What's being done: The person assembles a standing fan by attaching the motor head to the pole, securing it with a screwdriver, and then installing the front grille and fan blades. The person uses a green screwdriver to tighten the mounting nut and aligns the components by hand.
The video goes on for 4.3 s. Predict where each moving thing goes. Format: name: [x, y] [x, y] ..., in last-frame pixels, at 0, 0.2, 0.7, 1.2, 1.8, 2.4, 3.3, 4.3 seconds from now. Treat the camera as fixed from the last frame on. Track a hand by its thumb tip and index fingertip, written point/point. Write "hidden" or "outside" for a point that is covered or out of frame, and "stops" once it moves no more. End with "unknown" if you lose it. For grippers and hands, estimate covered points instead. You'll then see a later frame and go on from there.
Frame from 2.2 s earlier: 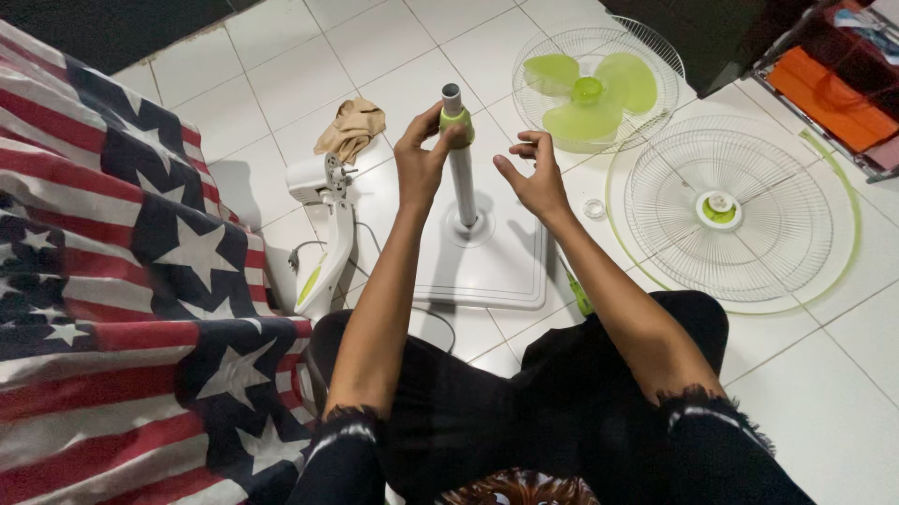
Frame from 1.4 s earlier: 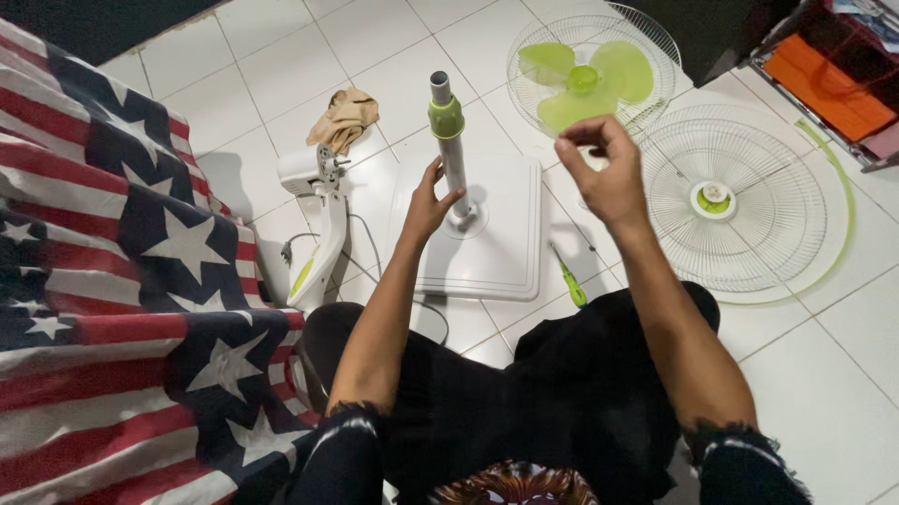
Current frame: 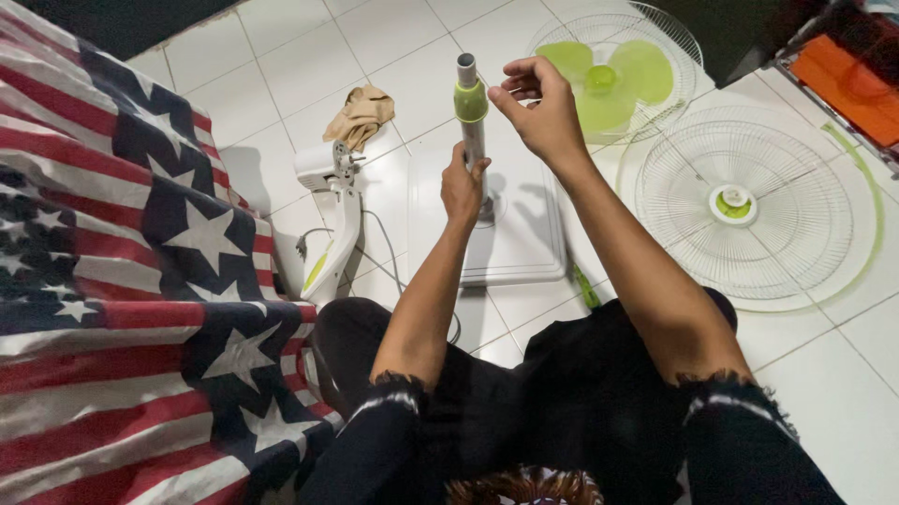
white fan motor head with neck and cord: [346, 203] [346, 203] [346, 203] [346, 203] [346, 203] [347, 196] [352, 151] [362, 158]
left hand: [488, 158]/[470, 145] [491, 157]/[471, 143] [371, 223]/[350, 213] [316, 249]/[296, 240] [368, 251]/[325, 229] [353, 242]/[337, 231] [369, 183]/[354, 171] [400, 241]/[394, 203]
right hand: [492, 89]/[508, 70] [485, 110]/[502, 89] [518, 190]/[532, 173] [498, 225]/[507, 207] [492, 223]/[498, 203] [529, 236]/[534, 221] [506, 236]/[509, 221] [374, 219]/[379, 186]

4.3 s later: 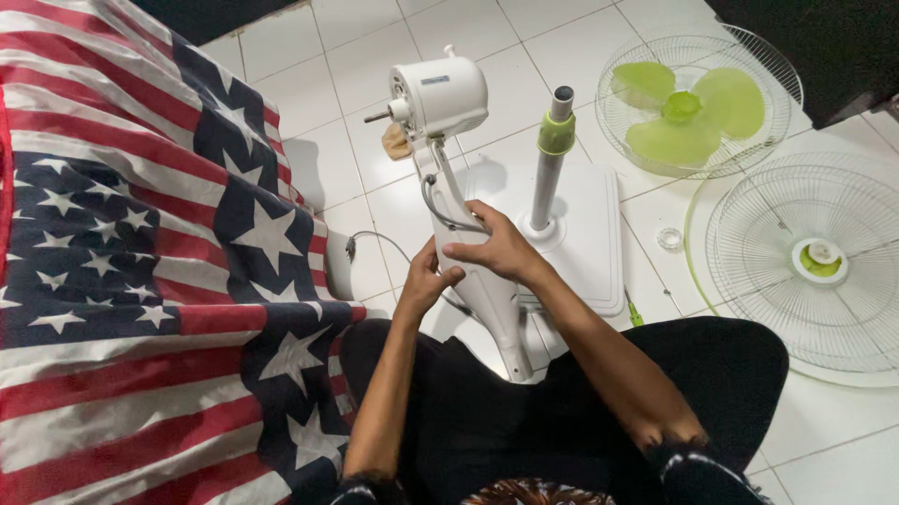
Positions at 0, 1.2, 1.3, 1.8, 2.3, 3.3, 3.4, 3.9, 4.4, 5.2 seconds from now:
white fan motor head with neck and cord: [442, 189] [449, 230] [455, 232] [476, 218] [486, 223] [513, 191] [519, 190] [499, 208] [515, 206] [514, 201]
left hand: [464, 269]/[457, 227] [435, 91]/[428, 56] [429, 85]/[429, 59] [464, 43]/[413, 95] [465, 56]/[427, 90] [442, 200]/[445, 156] [487, 236]/[498, 177] [492, 255]/[509, 228] [497, 237]/[519, 221] [515, 222]/[519, 206]
right hand: [445, 250]/[450, 213] [477, 320]/[477, 256] [487, 324]/[477, 258] [526, 305]/[490, 252] [548, 300]/[500, 262] [502, 296]/[524, 242] [502, 295]/[526, 244] [546, 325]/[557, 254] [578, 73]/[570, 78] [554, 87]/[574, 88]

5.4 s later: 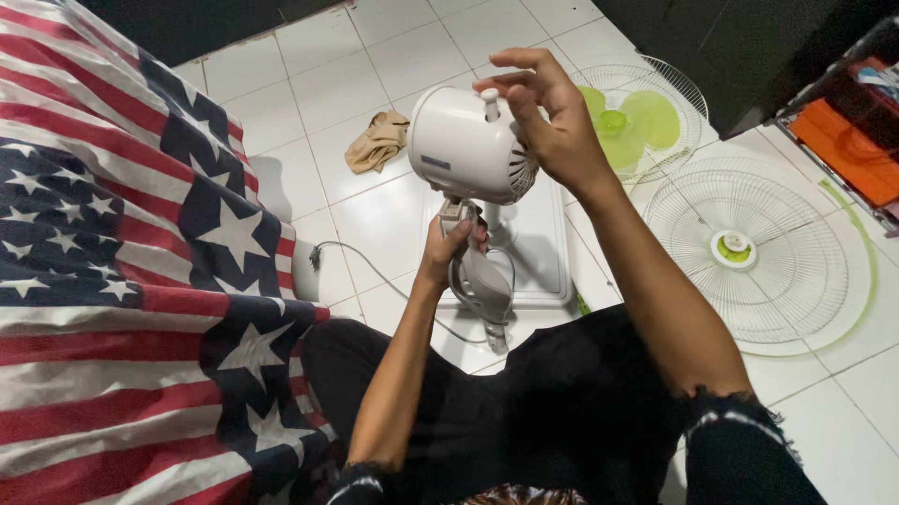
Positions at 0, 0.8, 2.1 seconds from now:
left hand: [466, 222]/[476, 215] [443, 230]/[478, 221] [487, 218]/[471, 206]
right hand: [506, 95]/[499, 67] [474, 166]/[481, 111] [502, 137]/[511, 72]

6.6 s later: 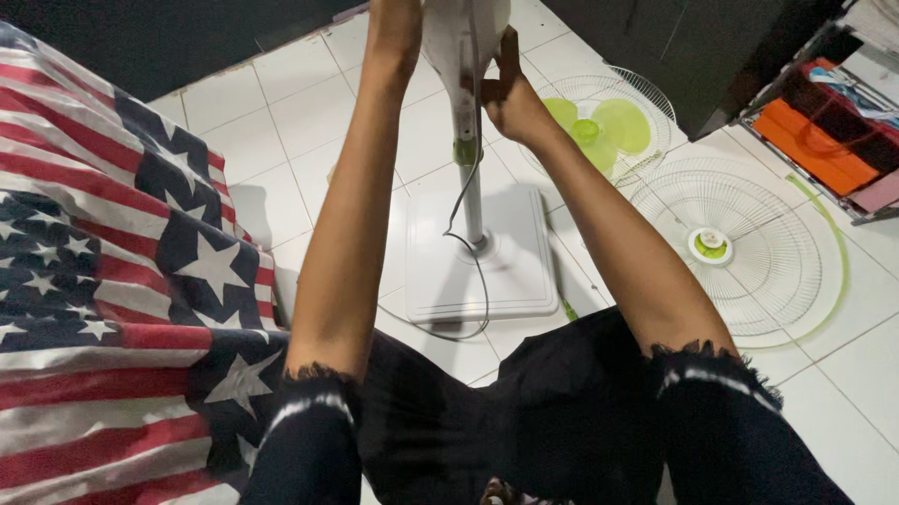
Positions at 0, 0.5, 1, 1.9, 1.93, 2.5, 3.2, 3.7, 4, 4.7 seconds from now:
white fan motor head with neck and cord: [461, 35] [460, 31] [462, 44] [463, 93] [464, 94] [457, 82] [472, 55] stops
small dark screw: hidden hidden hidden [597, 286] [597, 286] [597, 286] [579, 263] [564, 245] [555, 233] [480, 140]
right hand: [478, 89]/[515, 23] [488, 97]/[507, 28] [502, 104]/[545, 40] [638, 234]/[636, 227] [643, 235]/[640, 229] [604, 287]/[603, 270] [592, 293]/[592, 299] [593, 294]/[590, 295] [553, 239]/[555, 234] [482, 146]/[487, 141]

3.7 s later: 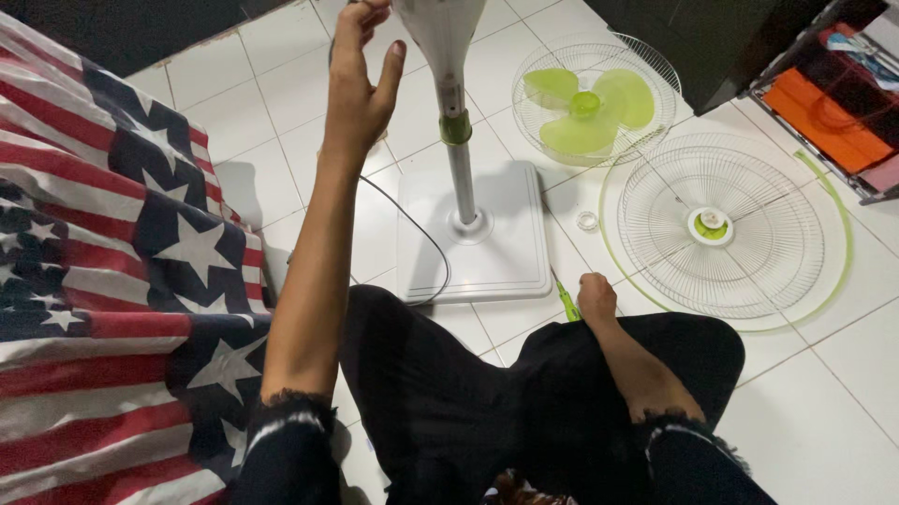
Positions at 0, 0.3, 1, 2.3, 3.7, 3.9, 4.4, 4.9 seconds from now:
green screwdriver: [566, 299] [566, 299] hidden hidden [569, 289] [572, 289] [511, 209] [475, 174]
small dark screw: [551, 232] [541, 220] [456, 124] [459, 120] hidden hidden hidden hidden
left hand: [400, 45]/[383, 4] [418, 37]/outside [370, 70]/[391, 80] [455, 117]/[436, 66] stops
right hand: [583, 280]/[580, 280] [540, 225]/[542, 219] [460, 130]/[466, 124] [466, 121]/[467, 113] [570, 307]/[591, 295] [574, 303]/[588, 297] [513, 229]/[522, 206] [474, 193]/[488, 165]

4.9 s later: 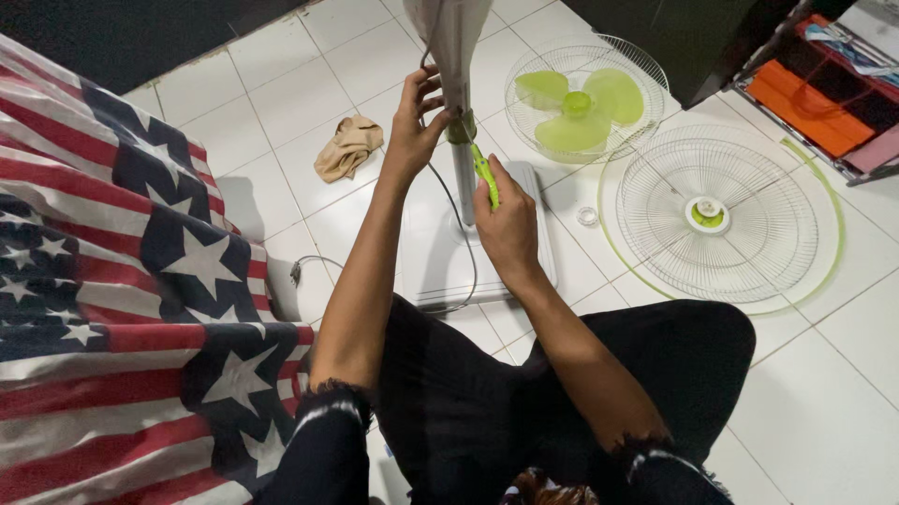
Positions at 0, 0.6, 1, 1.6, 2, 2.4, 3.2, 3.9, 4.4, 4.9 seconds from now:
right hand: [482, 183]/[493, 156] [482, 178]/[493, 152] [467, 179]/[490, 156] [484, 158]/[477, 166] [462, 171]/[477, 173] [477, 164]/[474, 174] [478, 163]/[485, 173] [487, 154]/[461, 168] [474, 170]/[484, 180] [477, 155]/[471, 165]

